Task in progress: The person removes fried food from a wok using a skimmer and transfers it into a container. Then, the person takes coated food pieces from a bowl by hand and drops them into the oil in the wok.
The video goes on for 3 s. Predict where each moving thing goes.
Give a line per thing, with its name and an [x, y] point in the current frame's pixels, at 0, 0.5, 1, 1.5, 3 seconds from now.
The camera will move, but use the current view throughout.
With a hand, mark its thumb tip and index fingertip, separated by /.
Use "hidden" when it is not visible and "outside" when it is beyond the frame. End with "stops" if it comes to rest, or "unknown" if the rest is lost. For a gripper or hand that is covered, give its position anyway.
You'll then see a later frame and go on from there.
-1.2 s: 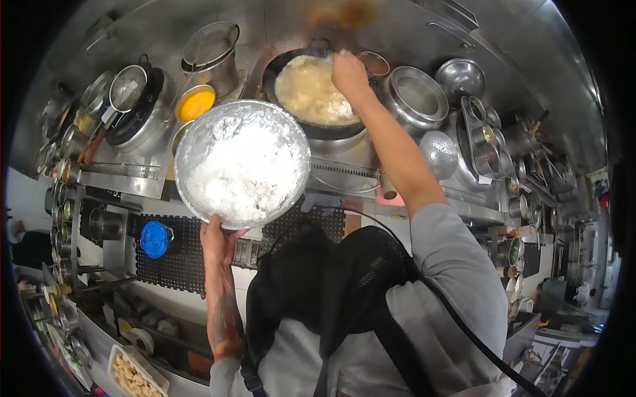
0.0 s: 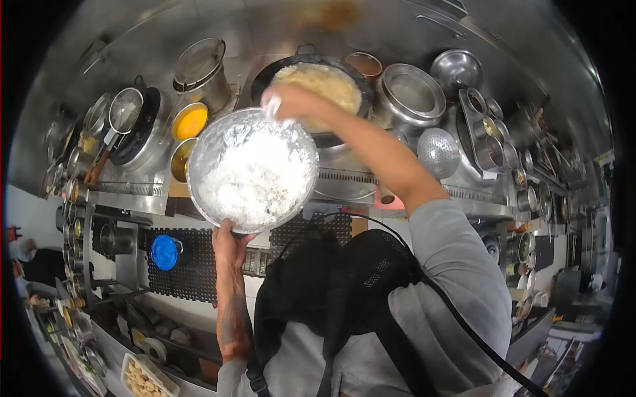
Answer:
large metal bowl of flour: [252, 171] [238, 182] [225, 195] [236, 191] [179, 295]
flour-coated food piece: [271, 106] [266, 58] hidden hidden hidden
flour-coated food piece: hidden hidden [229, 199] [229, 150] [245, 113]
left hand: [232, 220]/[234, 209] [228, 236]/[228, 226] [225, 241]/[221, 228] [219, 235]/[227, 226] [205, 335]/[206, 324]
right hand: [274, 118]/[264, 108] [272, 69]/[258, 50] [219, 209]/[221, 190] [236, 164]/[226, 147] [244, 125]/[235, 104]

